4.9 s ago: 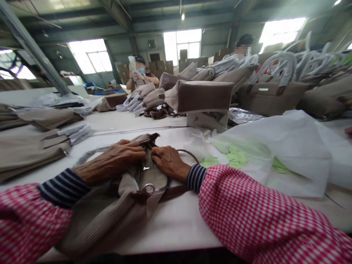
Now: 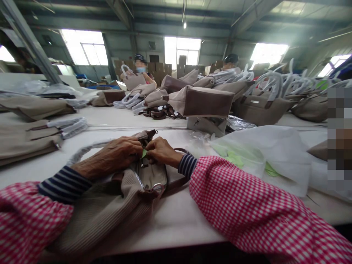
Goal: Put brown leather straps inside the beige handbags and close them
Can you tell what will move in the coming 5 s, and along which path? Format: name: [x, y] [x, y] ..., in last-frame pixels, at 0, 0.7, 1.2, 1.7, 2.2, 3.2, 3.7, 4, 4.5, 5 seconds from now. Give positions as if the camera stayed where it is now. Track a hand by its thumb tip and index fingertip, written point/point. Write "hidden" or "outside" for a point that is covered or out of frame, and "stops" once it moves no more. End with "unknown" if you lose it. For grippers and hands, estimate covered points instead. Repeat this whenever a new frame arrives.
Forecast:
beige ribbed handbag: [121, 202] [123, 195] [119, 205] [120, 206] [126, 208] [128, 202] [129, 205] [133, 203] [138, 196] [136, 166]
left hand: [139, 153]/[138, 161] [144, 155]/[144, 161] [146, 159]/[145, 168] [140, 157]/[144, 159] [144, 155]/[145, 159] [141, 153]/[139, 155] [139, 150]/[137, 156] [140, 151]/[138, 156] [142, 151]/[141, 156] [143, 154]/[138, 157]
right hand: [150, 155]/[145, 155] [147, 159]/[149, 163] [156, 168]/[151, 168] [148, 175]/[150, 178] [148, 174]/[148, 172] [152, 157]/[149, 158] [150, 158]/[151, 159] [152, 158]/[151, 161] [160, 135]/[162, 135] unknown

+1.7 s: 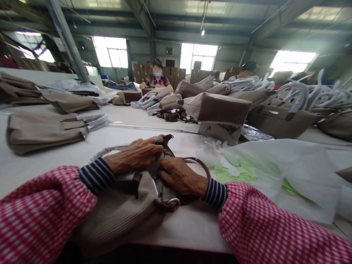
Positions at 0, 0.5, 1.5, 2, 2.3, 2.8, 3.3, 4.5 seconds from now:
beige ribbed handbag: [132, 199] [137, 202] [139, 197] [139, 199] [143, 198] [148, 193] [149, 164] [129, 190]
left hand: [153, 156]/[156, 158] [156, 154]/[157, 158] [154, 152]/[152, 154] [152, 149]/[150, 154] [153, 150]/[150, 155] [155, 150]/[154, 155] [155, 153]/[150, 156] [138, 158]/[134, 160]
right hand: [160, 174]/[161, 178] [159, 173]/[159, 171] [164, 157]/[161, 158] [162, 158]/[162, 159] [164, 158]/[163, 161] [174, 137]/[176, 138] unknown

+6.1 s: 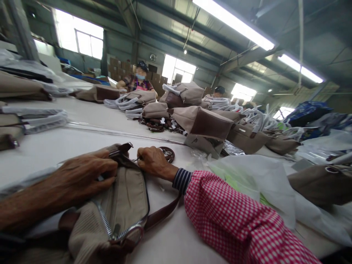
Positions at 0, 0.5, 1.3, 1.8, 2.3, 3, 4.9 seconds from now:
beige ribbed handbag: [96, 224] [92, 242] [84, 252] [85, 255] [89, 247] [90, 249] hidden
coiled brown leather strap with metal clasps: [166, 154] [156, 161] [155, 164] [159, 165] [159, 164] [159, 165] [162, 162]
left hand: [114, 175]/[107, 182] [119, 168]/[111, 176] [119, 168]/[113, 177] [119, 174]/[116, 178] [118, 173]/[117, 174] [114, 177]/[115, 176] unknown
right hand: [140, 161]/[138, 160] [146, 178]/[146, 182] [129, 182]/[133, 185] [127, 180]/[128, 182] [127, 184]/[124, 174] [129, 183]/[123, 176] [123, 182]/[125, 180]

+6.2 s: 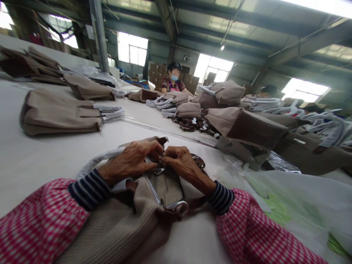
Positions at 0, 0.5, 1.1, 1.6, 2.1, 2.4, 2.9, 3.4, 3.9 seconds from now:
beige ribbed handbag: [137, 214] [136, 214] [137, 204] [137, 211] [138, 207] [135, 207] [135, 208] [138, 205] [139, 204]
coiled brown leather strap with metal clasps: [195, 161] [194, 161] [178, 164] [177, 163] [173, 160] [196, 162] [194, 161] stops
left hand: [158, 163]/[161, 156] [161, 162]/[160, 165] [162, 158]/[160, 162] [160, 161]/[160, 165] [161, 157]/[161, 161] [160, 154]/[158, 158] [160, 154]/[157, 160] stops
right hand: [164, 161]/[164, 164] [162, 164]/[160, 166] [184, 157]/[183, 160] [178, 169]/[182, 172] [176, 157]/[177, 160] [162, 146]/[166, 153] [157, 151]/[160, 158] stops

